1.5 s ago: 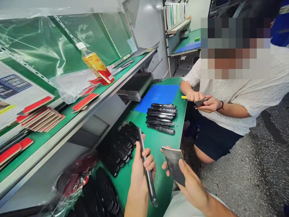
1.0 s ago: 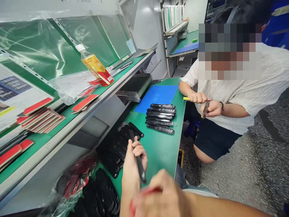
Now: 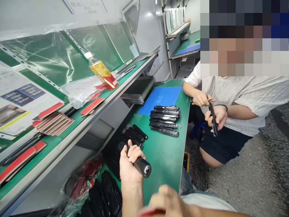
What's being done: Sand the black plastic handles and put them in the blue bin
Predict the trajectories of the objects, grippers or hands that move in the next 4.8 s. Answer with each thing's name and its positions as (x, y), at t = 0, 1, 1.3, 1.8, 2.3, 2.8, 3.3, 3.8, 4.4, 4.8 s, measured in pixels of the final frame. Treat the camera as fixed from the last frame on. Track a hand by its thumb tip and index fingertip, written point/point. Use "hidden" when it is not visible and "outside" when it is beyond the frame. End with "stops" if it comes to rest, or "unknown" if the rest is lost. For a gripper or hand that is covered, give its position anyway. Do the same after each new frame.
red and gray sanding pad: (151, 212) (175, 168) (173, 171) (165, 157) (163, 170) (180, 165) (172, 179) (160, 175) (185, 181) (182, 201)
black plastic handle: (135, 159) (133, 156) (136, 155) (135, 157) (137, 160) (143, 162) (149, 163) (144, 158) (149, 162) (155, 167)
left hand: (130, 145)/(130, 140) (131, 146)/(127, 148) (130, 144)/(129, 147) (131, 145)/(128, 152) (134, 147)/(129, 154) (140, 147)/(146, 141) (145, 144)/(149, 138) (145, 147)/(144, 142) (148, 142)/(149, 141) (155, 143)/(158, 139)
right hand: outside/(137, 211) (181, 158)/(161, 150) (175, 157)/(161, 157) (162, 156)/(163, 160) (167, 169)/(165, 166) (180, 149)/(169, 151) (172, 207)/(159, 190) (156, 200)/(148, 186) (184, 199)/(176, 172) outside/(170, 199)

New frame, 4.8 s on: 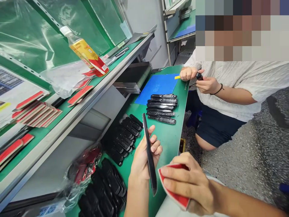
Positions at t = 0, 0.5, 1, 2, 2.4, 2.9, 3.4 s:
red and gray sanding pad: (175, 184) (165, 116) (171, 139) (152, 153) (165, 136) (164, 145) (166, 144)
black plastic handle: (149, 154) (156, 169) (140, 160) (147, 165) (144, 169) (113, 138) hidden
left hand: (150, 132)/(153, 127) (163, 156)/(169, 150) (137, 143)/(143, 137) (145, 148)/(151, 142) (140, 157)/(140, 152) (116, 133)/(109, 133) (143, 123)/(145, 116)
right hand: (178, 206)/(163, 184) (165, 121)/(160, 118) (176, 142)/(166, 138) (157, 163)/(147, 149) (166, 139)/(161, 134) (162, 148)/(161, 140) (162, 150)/(162, 141)

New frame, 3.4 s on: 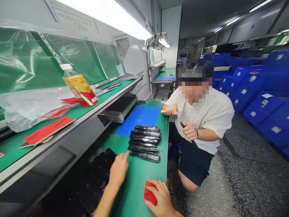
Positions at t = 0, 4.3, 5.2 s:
red and gray sanding pad: (151, 193) (170, 187) outside
black plastic handle: (145, 156) (93, 211) (114, 209)
left hand: (125, 162)/(128, 152) (94, 208)/(102, 185) (104, 195)/(101, 199)
right hand: (146, 204)/(146, 188) (174, 176)/(161, 177) outside/(153, 201)

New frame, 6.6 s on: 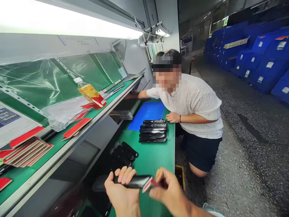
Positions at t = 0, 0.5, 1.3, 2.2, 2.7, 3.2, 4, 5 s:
red and gray sanding pad: (151, 184) (165, 159) (162, 174) (152, 161) (167, 169) (151, 182) (157, 179) outside
black plastic handle: (123, 182) (121, 180) (126, 180) (147, 184) (143, 181) (150, 186) (126, 208) (116, 208)
left hand: (115, 171)/(114, 177) (114, 168)/(112, 176) (116, 159)/(120, 159) (145, 164)/(155, 165) (142, 173)/(145, 173) (153, 183)/(151, 171) (116, 195)/(131, 177) (104, 196)/(118, 183)
right hand: (155, 185)/(162, 182) (161, 162)/(166, 168) (158, 164)/(160, 165) (155, 167)/(148, 159) (166, 158)/(159, 164) (152, 180)/(150, 177) (153, 176)/(153, 175) (123, 208)/(115, 198)

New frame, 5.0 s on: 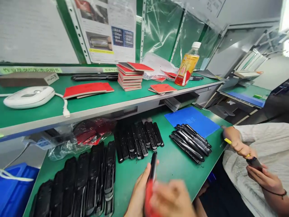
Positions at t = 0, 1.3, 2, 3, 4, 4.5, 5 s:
red and gray sanding pad: (152, 199) (203, 181) (201, 183) outside outside (237, 206) (212, 206)
black plastic handle: (151, 181) (155, 186) hidden (168, 176) (183, 187) (168, 177) (173, 188)
left hand: (149, 161)/(156, 160) (158, 163)/(164, 165) unknown
right hand: (171, 198)/(166, 180) (202, 185)/(199, 168) (207, 201)/(200, 183) outside/(213, 208) outside (229, 194)/(226, 197) (225, 201)/(214, 181)

